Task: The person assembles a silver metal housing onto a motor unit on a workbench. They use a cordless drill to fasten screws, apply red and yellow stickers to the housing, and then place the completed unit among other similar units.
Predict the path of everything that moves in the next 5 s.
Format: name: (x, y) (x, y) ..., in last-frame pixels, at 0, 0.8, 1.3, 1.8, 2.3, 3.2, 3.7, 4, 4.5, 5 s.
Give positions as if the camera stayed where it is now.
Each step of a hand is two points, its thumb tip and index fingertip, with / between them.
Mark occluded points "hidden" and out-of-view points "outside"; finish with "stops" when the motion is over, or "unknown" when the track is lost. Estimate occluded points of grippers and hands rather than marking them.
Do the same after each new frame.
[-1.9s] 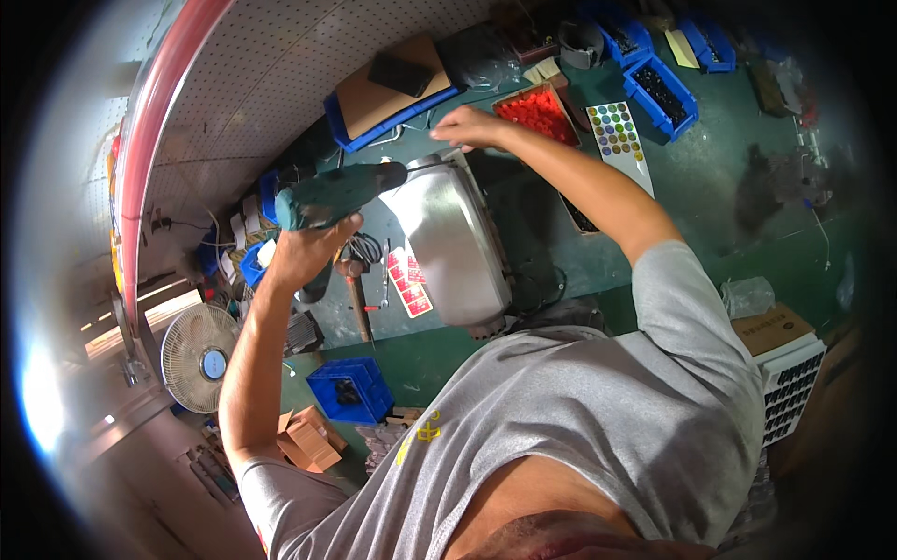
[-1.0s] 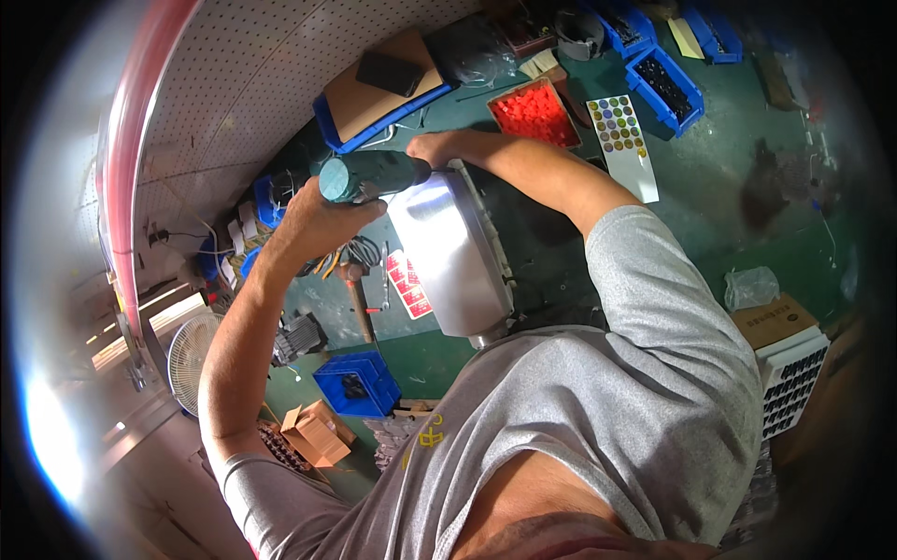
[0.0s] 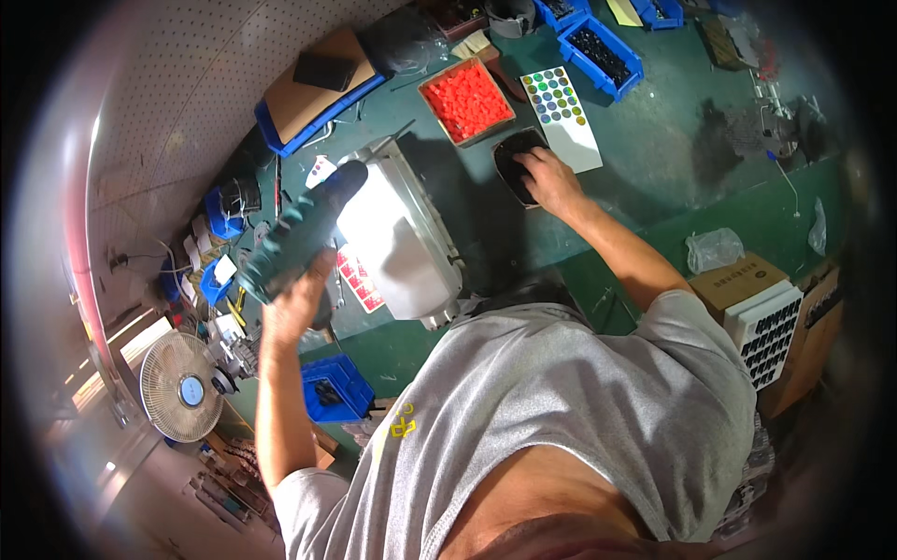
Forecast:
teal cordless drill: (299, 235) (352, 377) (358, 412) (372, 409) (368, 417) (348, 384) (345, 352) (350, 342) (351, 350) (344, 371)
small black screw: hidden hidden hidden (444, 318) (425, 334) (397, 336) hidden hidden hidden hidden
left hand: (332, 258)/(320, 242) (379, 384)/(367, 368) (380, 418)/(371, 406) (396, 419)/(390, 409) (388, 424)/(382, 414) (367, 395)/(357, 379) (352, 377)/(347, 355) (351, 369)/(347, 347) (355, 375)/(352, 352) (356, 396)/(346, 373)
right hand: (529, 175)/(521, 159) (527, 149)/(528, 142) (543, 143)/(545, 133) (455, 315)/(451, 313) (428, 326)/(429, 328) (439, 300)/(444, 286) (443, 297)/(447, 289) (442, 296)/(446, 290) (440, 300)/(441, 296) (526, 204)/(527, 196)

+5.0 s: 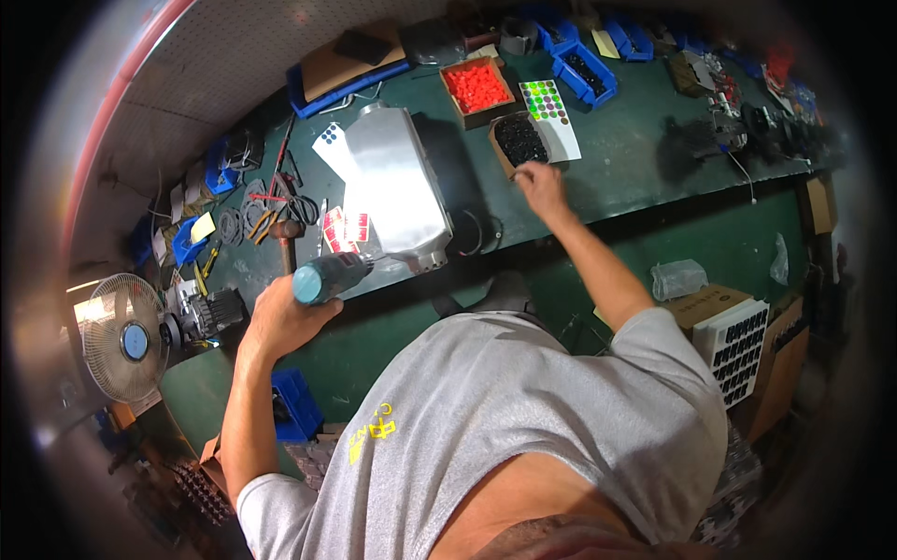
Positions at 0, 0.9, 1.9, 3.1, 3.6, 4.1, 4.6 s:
teal cordless drill: (328, 277) (327, 338) (386, 333) (420, 253) (418, 261) (425, 273) (423, 264)
small black screw: hidden (487, 182) (453, 249) hidden hidden hidden hidden
left hand: (335, 307)/(328, 284) (358, 356)/(343, 334) (397, 351)/(385, 331) (406, 272)/(398, 253) (414, 285)/(402, 266) (420, 289)/(408, 273) (437, 286)/(418, 274)
right hand: (519, 175)/(520, 171) (498, 179)/(494, 173) (463, 244)/(460, 243) (473, 230)/(469, 223) (468, 210)/(467, 209) (470, 202)/(466, 199) (468, 183)/(464, 179)

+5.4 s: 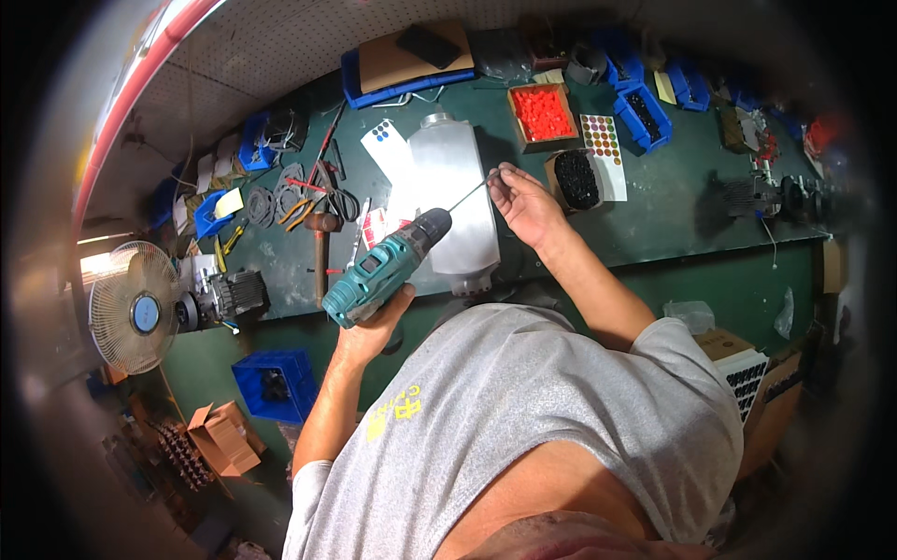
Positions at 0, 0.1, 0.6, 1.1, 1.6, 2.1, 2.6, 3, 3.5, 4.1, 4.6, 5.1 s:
teal cordless drill: (381, 272) (369, 265) (344, 255) (317, 228) (307, 176) (375, 108) (383, 88) (383, 89) (370, 83) (307, 242) (304, 251) (304, 251)
small black screw: (492, 175) (486, 171) (468, 168) (443, 153) (370, 141) hidden hidden hidden hidden hidden hidden hidden
left hand: (409, 290)/(402, 273) (395, 287)/(390, 270) (364, 274)/(361, 265) (335, 246)/(336, 237) (324, 196)/(324, 177) (346, 144)/(349, 130) (357, 128)/(369, 117) (361, 128)/(372, 122) (356, 126)/(361, 117) (312, 262)/(294, 245) (360, 239)/(340, 220) (406, 237)/(392, 235)
right hand: (507, 174)/(503, 168) (499, 170)/(497, 164) (479, 166)/(477, 162) (445, 150)/(443, 149) (416, 135)/(419, 144) (440, 118)/(450, 122) (436, 118)/(439, 121) (427, 116)/(424, 109) (444, 114)/(447, 115) (551, 192)/(547, 198) (539, 248)/(534, 257) (541, 223)/(534, 230)

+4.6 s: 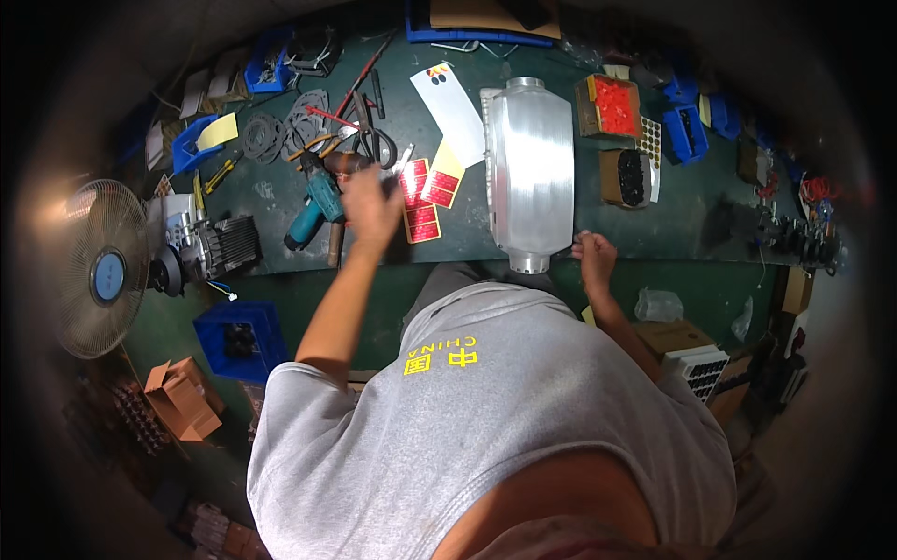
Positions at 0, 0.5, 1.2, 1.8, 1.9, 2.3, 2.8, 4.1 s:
yellow backing strip with red labels: (446, 174) (441, 160) (450, 172) (476, 172) (487, 151) (439, 152) stops
red rectangular label: hidden hidden hidden (517, 167) (535, 146) (579, 141) (532, 150) (525, 111)
left hand: (399, 191)/(378, 166) (443, 194)/(424, 190) (510, 187)/(503, 181) (517, 194)/(509, 188) (491, 187)/(485, 186) (444, 175)/(432, 163) (497, 132)/(535, 147) (516, 111)/(503, 119)
right hand: (586, 231)/(578, 238) (603, 210)/(592, 215) (512, 190)/(505, 166) (541, 157)/(528, 158) (564, 141)/(551, 143) (600, 139)/(592, 138) (567, 166)/(575, 150) (546, 109)/(556, 97)

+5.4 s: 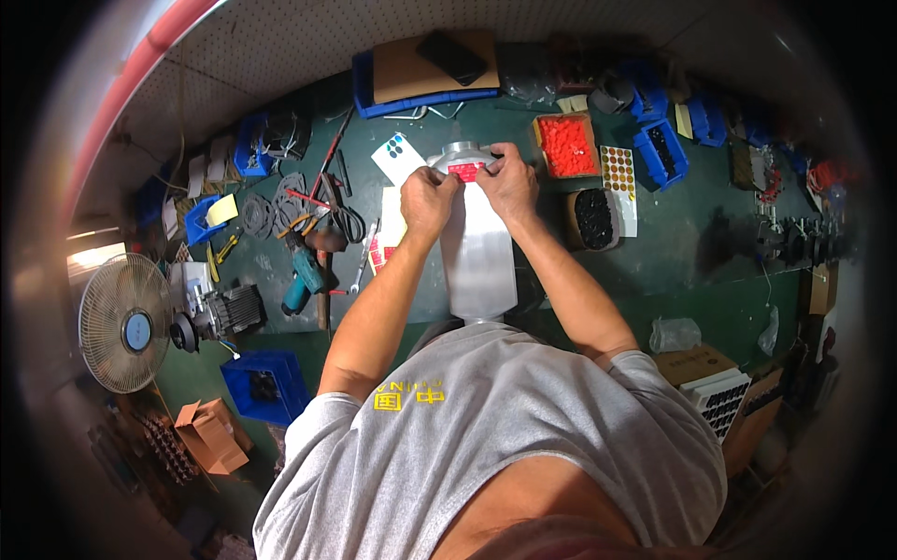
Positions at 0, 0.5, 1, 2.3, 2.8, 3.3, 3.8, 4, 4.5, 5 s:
sheet of round holographic stickers: (619, 189) (619, 189) (619, 189) (619, 189) (608, 184) (644, 183) (499, 225) (449, 230) (433, 267) (392, 229)
round holographic sticker: hidden hidden hidden hidden hidden hidden (527, 210) (494, 218) (464, 244) (499, 233)
left hand: (454, 178)/(442, 187) (410, 229)/(406, 241) (477, 328)/(476, 327) (422, 312)/(445, 315) (401, 307)/(408, 311) (472, 244)/(460, 221) (517, 250)/(517, 223) (480, 266)/(475, 233) (446, 290)/(449, 273) (385, 251)/(370, 235)
right hand: (482, 171)/(496, 152) (543, 195)/(548, 187) (488, 132)/(478, 129) (609, 167)/(621, 162) (613, 205)/(635, 201) (646, 204)/(643, 202) (545, 248)/(538, 239) (506, 257)/(512, 231) (463, 270)/(463, 262) (499, 244)/(495, 246)

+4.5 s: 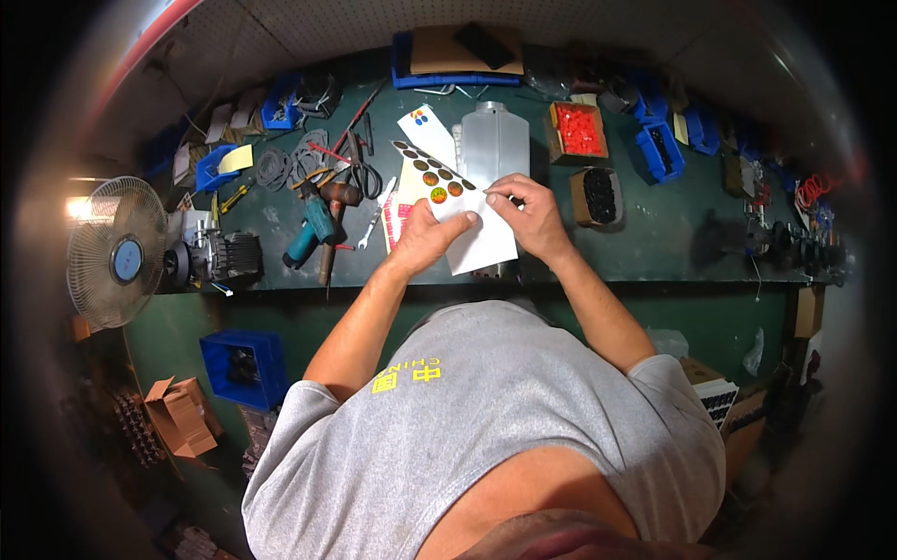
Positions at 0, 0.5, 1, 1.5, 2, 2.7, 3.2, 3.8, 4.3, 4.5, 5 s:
sheet of round holographic stickers: (457, 207) (410, 189) (395, 186) stops
round holographic sticker: (486, 192) (516, 194) (499, 191) (503, 194) (512, 204) stops
left hand: (472, 218)/(476, 206) (404, 202)/(390, 187) (491, 196)/(506, 195) (476, 182)/(500, 194) (464, 206)/(485, 212) (443, 231)/(468, 239) (446, 238)/(460, 243) (441, 245)/(452, 250) (391, 264)/(388, 264) (348, 264)/(332, 256) (344, 252)/(329, 254)
right hand: (492, 199)/(491, 195) (520, 191)/(515, 196) (511, 196)/(512, 188) (517, 193)/(519, 178) (517, 205)/(527, 189) (507, 206)/(522, 194) (506, 207)/(523, 191) (513, 206)/(531, 195) (544, 245)/(541, 247) (533, 261)/(526, 263) (505, 267)/(499, 271)

